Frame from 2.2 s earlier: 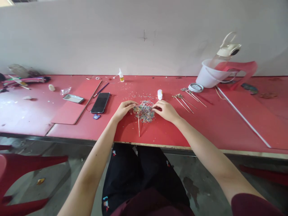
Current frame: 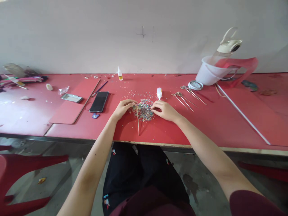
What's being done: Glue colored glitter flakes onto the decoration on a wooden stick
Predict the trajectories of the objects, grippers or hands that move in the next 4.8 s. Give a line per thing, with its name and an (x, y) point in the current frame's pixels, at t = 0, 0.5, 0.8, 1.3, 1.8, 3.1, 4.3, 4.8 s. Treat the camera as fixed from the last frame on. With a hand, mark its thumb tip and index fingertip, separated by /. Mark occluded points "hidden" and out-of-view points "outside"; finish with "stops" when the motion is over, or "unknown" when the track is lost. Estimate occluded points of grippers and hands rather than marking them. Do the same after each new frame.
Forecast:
right hand: (152, 110)/(151, 112) (152, 111)/(150, 112) (152, 111)/(150, 112) (152, 111)/(150, 112) (151, 114)/(148, 115) stops

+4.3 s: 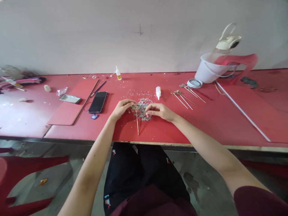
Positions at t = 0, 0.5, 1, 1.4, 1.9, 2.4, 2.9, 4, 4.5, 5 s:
right hand: (148, 113)/(147, 112) (148, 115)/(147, 114) (148, 111)/(147, 110) (147, 117)/(146, 116) (146, 116)/(144, 115) (146, 116)/(144, 115) (147, 117)/(145, 116) (145, 113)/(143, 112) (148, 106)/(148, 105) (147, 117)/(145, 117)

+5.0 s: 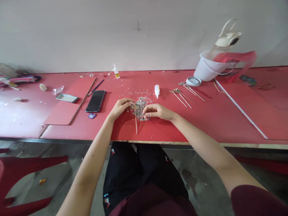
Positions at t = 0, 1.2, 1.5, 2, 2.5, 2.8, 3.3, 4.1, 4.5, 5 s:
right hand: (146, 116)/(144, 116) (145, 111)/(144, 110) (144, 113)/(143, 112) (145, 111)/(144, 110) stops

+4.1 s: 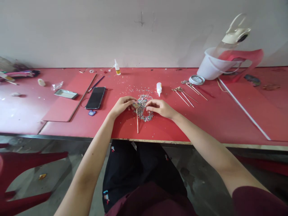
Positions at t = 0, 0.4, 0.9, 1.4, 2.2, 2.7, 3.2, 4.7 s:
right hand: (147, 109)/(146, 108) (146, 109)/(146, 107) (146, 109)/(146, 108) (146, 109)/(146, 108) (147, 109)/(146, 107) (149, 105)/(148, 104) (151, 102)/(149, 102) (154, 100)/(155, 101)

